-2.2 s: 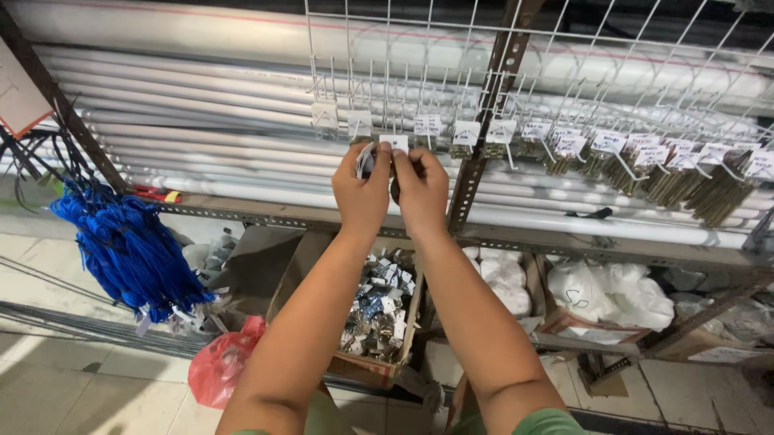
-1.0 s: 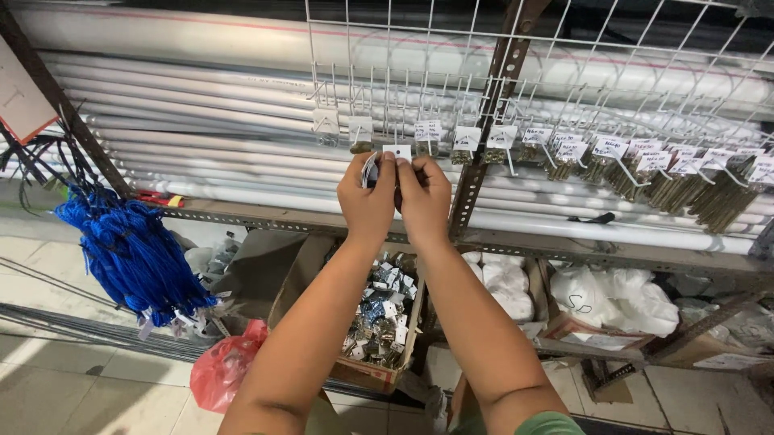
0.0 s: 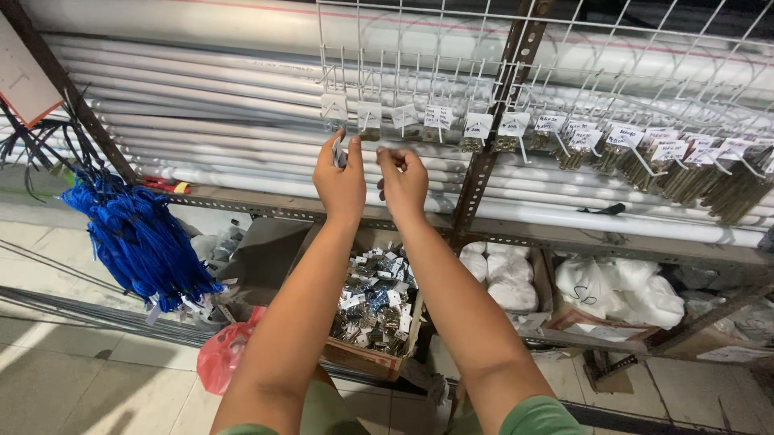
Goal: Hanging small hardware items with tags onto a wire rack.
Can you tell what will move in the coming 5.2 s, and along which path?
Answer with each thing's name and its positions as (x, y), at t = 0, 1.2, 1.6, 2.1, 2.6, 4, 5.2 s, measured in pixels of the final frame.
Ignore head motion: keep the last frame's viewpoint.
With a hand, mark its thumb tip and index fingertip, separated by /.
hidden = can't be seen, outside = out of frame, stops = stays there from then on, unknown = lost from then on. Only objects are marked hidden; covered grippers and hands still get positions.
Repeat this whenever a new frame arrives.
bunch of tagged hardware packets: (340, 152) (337, 170) (368, 163) (367, 156) (335, 156) (355, 169) (342, 154)
white-tagged screw packet: (369, 117) (365, 139) (396, 144) (395, 141) (395, 127) (395, 127) hidden
white-tagged screw packet: hidden (366, 119) (366, 119) (366, 119) (366, 119) (385, 148) (394, 123)
left hand: (352, 140)/(344, 135) (350, 156)/(355, 155) (383, 146)/(386, 153) (383, 142)/(386, 152) (347, 142)/(341, 139) (371, 153)/(372, 154) (354, 138)/(348, 138)
right hand: (381, 148)/(382, 157) (379, 148)/(373, 148) (409, 156)/(402, 164) (406, 151)/(401, 162) (365, 150)/(367, 160) (388, 160)/(383, 167) (398, 129)/(393, 143)

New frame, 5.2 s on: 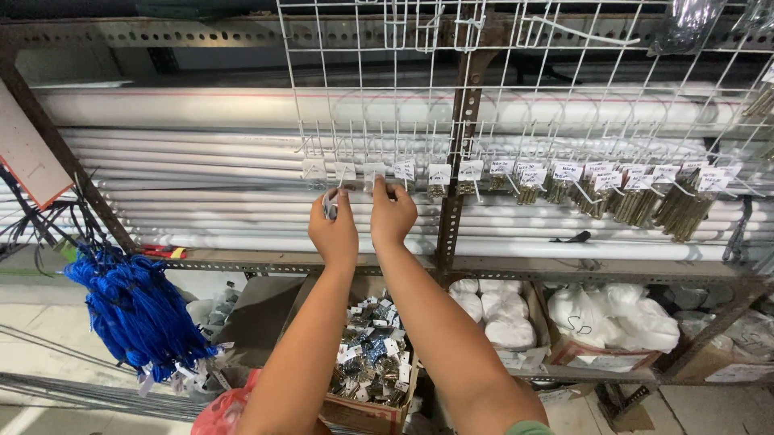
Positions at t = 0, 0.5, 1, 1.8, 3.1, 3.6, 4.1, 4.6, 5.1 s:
bunch of tagged hardware packets: (330, 205) (330, 197) (322, 208) (349, 222) (296, 197) (282, 198) (272, 209) (310, 213) (317, 208)
white-tagged screw packet: (345, 172) (345, 173) (341, 186) (367, 197) (377, 178) stops
white-tagged clear hardware packet: (314, 170) (314, 170) (314, 170) (314, 170) (319, 172) (314, 176) (316, 176) (336, 193) (341, 191)
left hand: (340, 191)/(335, 191) (350, 186)/(344, 190) (340, 197)/(341, 201) (357, 208)/(368, 216) (307, 186)/(308, 186) (302, 188)/(304, 193) (292, 195)/(295, 200) (327, 196)/(331, 204) (336, 196)/(336, 205)
right hand: (380, 180)/(377, 193) (367, 209)/(367, 227) (350, 216)/(347, 226) (374, 198)/(370, 210) (365, 218)/(355, 234) (331, 190)/(322, 198) (313, 189)/(310, 195) (347, 200)/(341, 210) (352, 196)/(348, 210)

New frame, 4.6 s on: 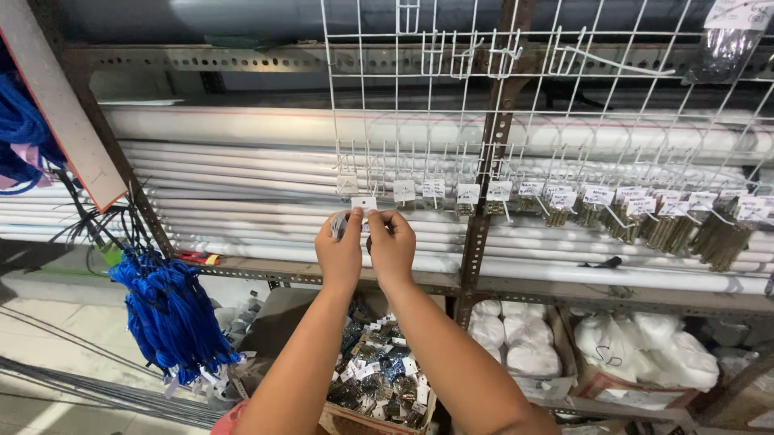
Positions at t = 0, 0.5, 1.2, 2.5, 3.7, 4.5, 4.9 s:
bunch of tagged hardware packets: (339, 225) (345, 221) (323, 210) (338, 224) (327, 201) (305, 204) (339, 216)
white-tagged clear hardware packet: (364, 207) (369, 205) (377, 193) (377, 193) hidden hidden hidden
white-tagged clear hardware packet: (347, 186) (347, 186) (347, 191) (371, 209) (378, 194) (376, 193) hidden
white-tagged clear hardware packet: hidden hidden hidden (349, 187) (346, 187) (338, 197) (368, 206)
left hand: (356, 209)/(358, 217) (364, 210)/(363, 219) (334, 199)/(335, 201) (356, 216)/(357, 217) (344, 192)/(339, 195) (326, 198)/(328, 208) (359, 209)/(359, 215)
right hand: (374, 214)/(368, 224) (379, 211)/(375, 224) (371, 227)/(371, 236) (380, 214)/(374, 223) (377, 195)/(384, 223) (353, 216)/(345, 228) (374, 211)/(367, 226)

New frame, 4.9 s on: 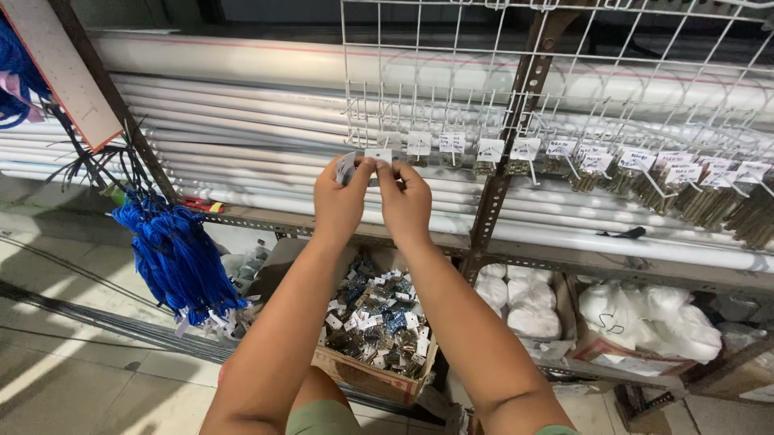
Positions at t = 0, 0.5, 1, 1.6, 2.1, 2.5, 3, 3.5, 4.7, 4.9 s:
bunch of tagged hardware packets: (346, 168) (360, 166) (359, 206) (393, 381) (394, 392) (389, 384) (390, 377) (342, 287) (332, 154) (327, 164)
white-tagged clear hardware packet: (379, 158) (391, 149) (385, 148) stops
white-tagged clear hardware packet: hidden hidden hidden hidden (406, 393) (410, 385) (414, 383) (377, 285) (354, 143) (350, 142)
left hand: (369, 161)/(368, 168) (378, 159)/(378, 169) (375, 198)/(373, 204) (404, 387)/(401, 379) (407, 403)/(401, 397) (397, 384)/(397, 387) (395, 377)/(393, 381) (354, 288)/(357, 284) (344, 141)/(349, 154) (341, 154)/(343, 161)
right hand: (385, 164)/(377, 180) (395, 160)/(386, 176) (394, 255)/(400, 268) (416, 383)/(415, 377) (413, 396)/(413, 390) (420, 385)/(420, 380) (419, 383)/(421, 381) (383, 285)/(383, 283) (360, 146)/(359, 151) (363, 173)/(365, 169)

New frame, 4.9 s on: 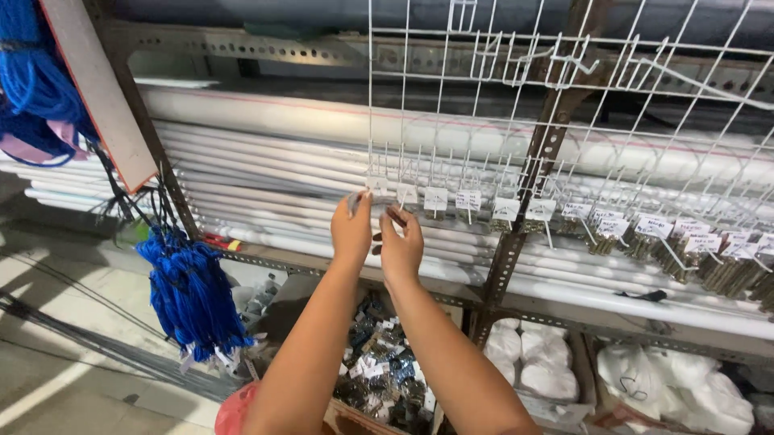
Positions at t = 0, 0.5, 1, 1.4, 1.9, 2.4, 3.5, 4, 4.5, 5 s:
bunch of tagged hardware packets: (354, 204) (366, 384) (363, 432) (353, 430) (337, 384) (332, 230) (357, 199) (361, 393) outside (369, 426)
white-tagged clear hardware packet: hidden hidden outside outside (379, 373) (360, 210) (379, 187) hidden hidden hidden
white-tagged clear hardware packet: hidden hidden hidden hidden hidden hidden hidden (376, 396) outside (385, 417)
left hand: (368, 197)/(369, 203) (373, 378)/(378, 379) (356, 413)/(378, 428) (359, 415)/(374, 423) (350, 374)/(357, 379) (352, 209)/(358, 219) (372, 191)/(371, 198) (373, 396)/(376, 385) outside (367, 409)/(371, 418)
right hand: (386, 215)/(389, 212) (387, 388)/(389, 376) outside outside/(389, 431) (383, 375)/(385, 367) (368, 211)/(367, 220) (384, 215)/(388, 216) (387, 392)/(385, 382) outside/(385, 428) (391, 411)/(393, 405)

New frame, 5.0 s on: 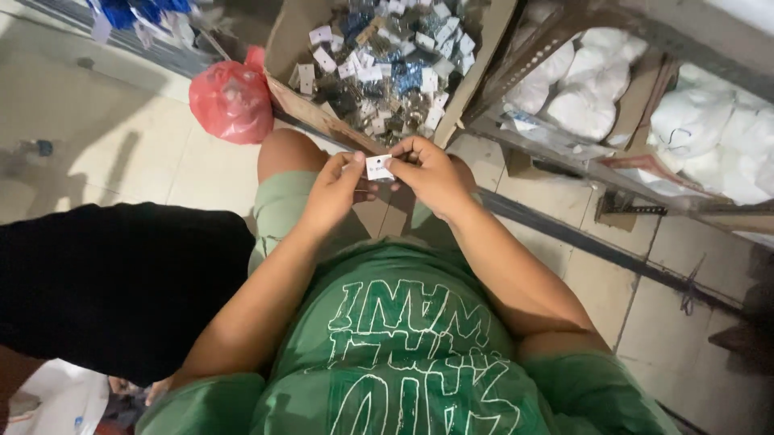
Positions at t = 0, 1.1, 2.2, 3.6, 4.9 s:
bunch of tagged hardware packets: (360, 175) outside (363, 142) outside hidden
white-tagged clear hardware packet: (380, 168) outside hidden hidden hidden
left hand: (358, 158)/(363, 166) outside (365, 128)/(369, 127) outside (342, 74)/(334, 67)
right hand: (387, 163)/(390, 156) outside (380, 132)/(379, 118) outside (443, 145)/(442, 133)

